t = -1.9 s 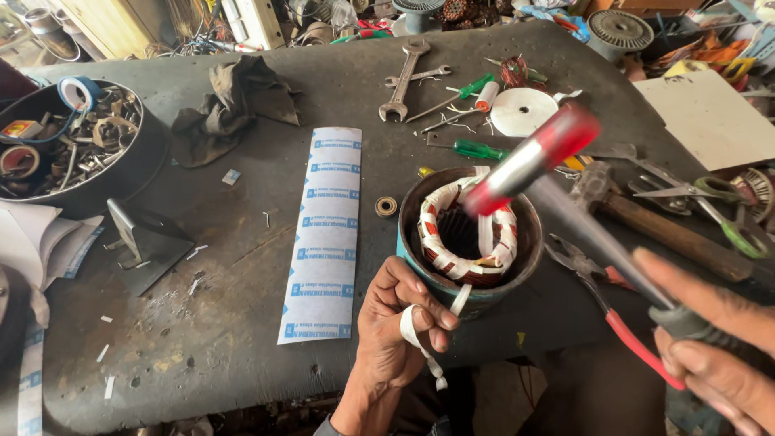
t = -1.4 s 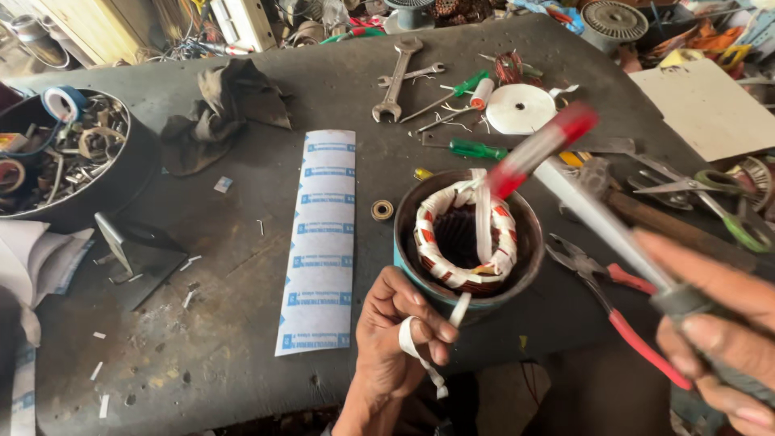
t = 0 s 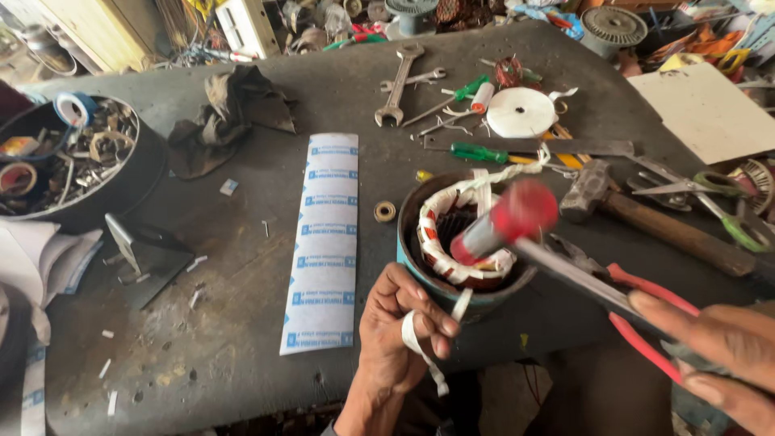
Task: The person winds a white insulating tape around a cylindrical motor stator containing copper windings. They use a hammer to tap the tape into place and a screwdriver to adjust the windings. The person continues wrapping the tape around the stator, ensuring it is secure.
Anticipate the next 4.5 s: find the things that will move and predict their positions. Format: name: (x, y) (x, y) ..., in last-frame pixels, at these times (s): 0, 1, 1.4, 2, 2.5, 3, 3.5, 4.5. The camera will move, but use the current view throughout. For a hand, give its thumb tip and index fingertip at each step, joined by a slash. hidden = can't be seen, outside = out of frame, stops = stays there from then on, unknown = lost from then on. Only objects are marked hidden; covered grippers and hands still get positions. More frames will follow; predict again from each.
red-headed mallet with black grip: (612, 300) (639, 268) (721, 338) stops
blue motor stator with copper windings: (467, 240) (497, 360) (497, 360) (497, 360) (497, 360) (501, 329) (485, 314) (504, 305)
white insulating tape strip: (412, 331) (523, 347) (538, 372) (585, 310) (558, 243) (590, 331) (579, 343) (655, 398)
left hand: (423, 316)/(417, 295) (533, 291)/(567, 266) (548, 275)/(600, 236) (576, 259)/(613, 228) (536, 197)/(574, 163) (503, 300)/(501, 191) (484, 290)/(470, 176) (498, 284)/(528, 202)
right hand: (689, 369)/(641, 302) (623, 282)/(625, 226) (521, 298)/(550, 204) (508, 285)/(524, 250) (513, 252)/(516, 236) (506, 255)/(505, 240) (480, 238)/(493, 224) (573, 295)/(576, 259)

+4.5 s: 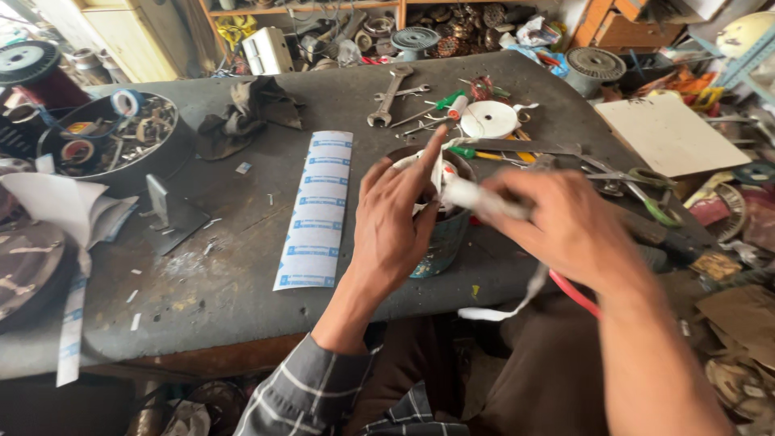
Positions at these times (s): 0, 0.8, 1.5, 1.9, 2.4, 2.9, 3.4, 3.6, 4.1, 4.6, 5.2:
blue motor stator with copper windings: (436, 220) (421, 195) (421, 195) (421, 195) (421, 195) (421, 195) (417, 201) (420, 197) (449, 221) (443, 230) (444, 232)
white insulating tape strip: (533, 279) (546, 275) (530, 302) (514, 328) (485, 313) (496, 309) (478, 290) stops
thin copper wire: hidden hidden (527, 257) (511, 261) (495, 265) (485, 246) (462, 190) (453, 182) hidden hidden hidden
left hand: (432, 204)/(438, 128) (450, 234)/(477, 205) (497, 282)/(496, 248) (487, 278)/(484, 264) (483, 275)/(477, 266) (477, 267)/(477, 258) (368, 164)/(359, 137) (380, 170)/(367, 140) (412, 218)/(402, 168) (432, 249)/(432, 190) (434, 254)/(433, 197)
right hand: (487, 217)/(494, 195) (653, 282)/(648, 268) (576, 259)/(572, 250) (563, 310)/(535, 304) (518, 277)/(510, 262) (521, 256)/(508, 248) (476, 189)/(483, 169) (467, 181)/(474, 163) (483, 230)/(474, 213) (492, 262)/(486, 244) (493, 271)/(484, 252)

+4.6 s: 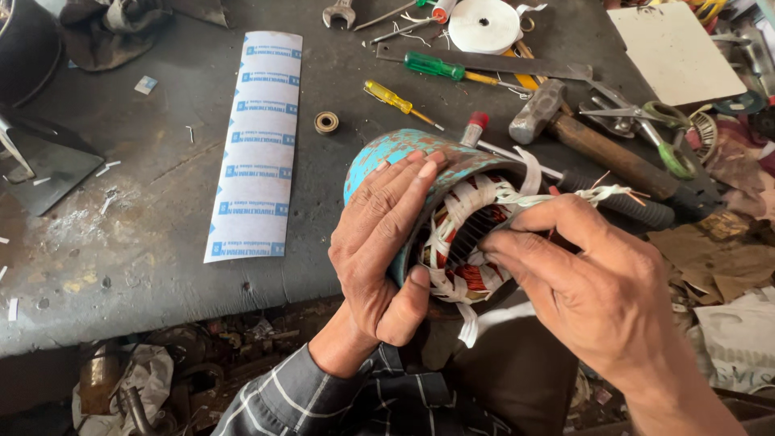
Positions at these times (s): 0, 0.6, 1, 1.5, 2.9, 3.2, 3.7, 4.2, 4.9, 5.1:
left hand: (427, 264)/(428, 163) (429, 268)/(428, 174) (428, 270)/(428, 173) (429, 271)/(428, 177) (432, 277)/(440, 178) (432, 276)/(441, 177) (431, 275)/(438, 176) (429, 273)/(434, 176) (427, 272)/(426, 178) (429, 270)/(427, 177)
right hand: (501, 258)/(497, 237) (500, 269)/(492, 246) (498, 271)/(490, 242) (507, 270)/(488, 246) (512, 277)/(490, 257) (511, 275)/(490, 257) (510, 273)/(489, 252) (510, 268)/(489, 247) (506, 265)/(489, 251) (502, 276)/(486, 257)

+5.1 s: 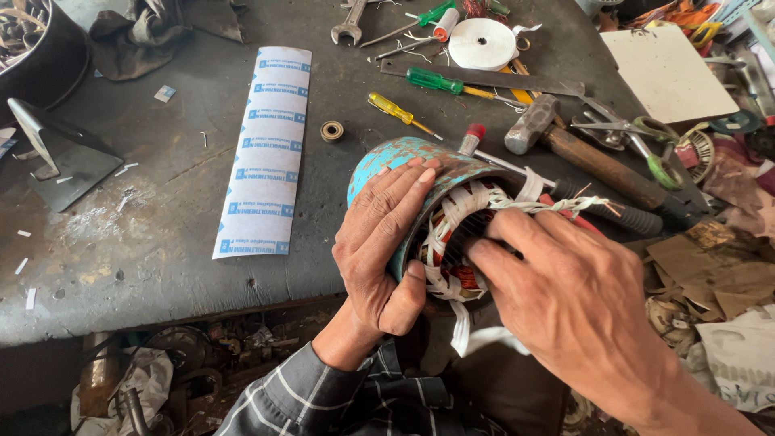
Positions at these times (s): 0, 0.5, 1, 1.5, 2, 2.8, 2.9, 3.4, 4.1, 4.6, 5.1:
blue motor stator with copper windings: (437, 214) (438, 219) (435, 220) (434, 218) (435, 220) (438, 220) (439, 221) (442, 234) (428, 238) (420, 239) (415, 238)
left hand: (424, 259)/(423, 176) (422, 261)/(422, 176) (424, 262)/(426, 175) (421, 262)/(421, 176) (421, 260)/(419, 176) (414, 262)/(415, 178) (413, 263)/(415, 179) (405, 267)/(409, 178) (365, 277)/(375, 188) (362, 270)/(371, 184) (359, 266)/(370, 181)
right hand: (493, 270)/(478, 252) (484, 272)/(478, 261) (496, 265)/(475, 250) (495, 262)/(472, 247) (485, 255)/(471, 252) (486, 260)/(473, 258) (487, 264)/(474, 262) (478, 271)/(464, 262) (487, 314)/(495, 293) (486, 300)/(491, 279) (454, 283)/(441, 261)

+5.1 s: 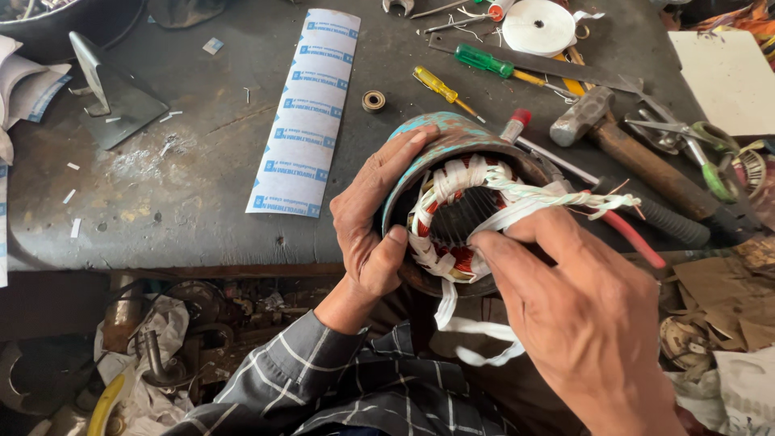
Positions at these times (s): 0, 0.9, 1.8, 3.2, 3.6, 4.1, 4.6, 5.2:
right hand: (492, 258)/(482, 234) (474, 240)/(475, 231) (474, 245)/(470, 229) (483, 243)/(481, 244) (487, 235)/(478, 230) (489, 245)/(483, 246) (478, 230)/(464, 217) (477, 222)/(465, 216)

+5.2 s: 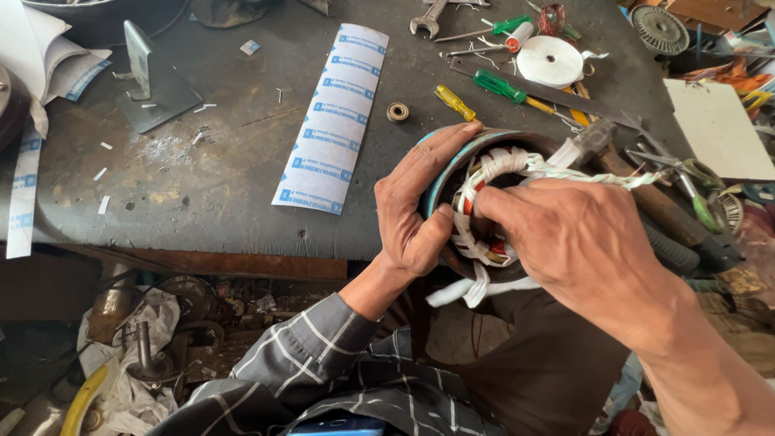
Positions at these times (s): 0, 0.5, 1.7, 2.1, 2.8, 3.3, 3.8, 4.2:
blue motor stator with copper windings: (496, 203) (497, 200) (482, 181) (477, 165) (472, 165) (477, 159) (473, 151) (477, 159)
flat metal file: (547, 93) (547, 93) (547, 93) (547, 93) (535, 86) (662, 110) (630, 204) (604, 175)
left hand: (452, 209)/(466, 137) (448, 205)/(460, 132) (430, 187)/(442, 114) (438, 154)/(441, 102) (447, 99)/(480, 99) (450, 103)/(478, 97) (453, 95)/(497, 99) (455, 100)/(485, 97)
right hand: (507, 220)/(497, 213) (506, 219)/(495, 210) (592, 250)/(591, 241) (656, 186)/(665, 169) (556, 106)/(554, 83) (748, 117)/(742, 111) (726, 169)/(707, 165) (682, 202)/(661, 192)

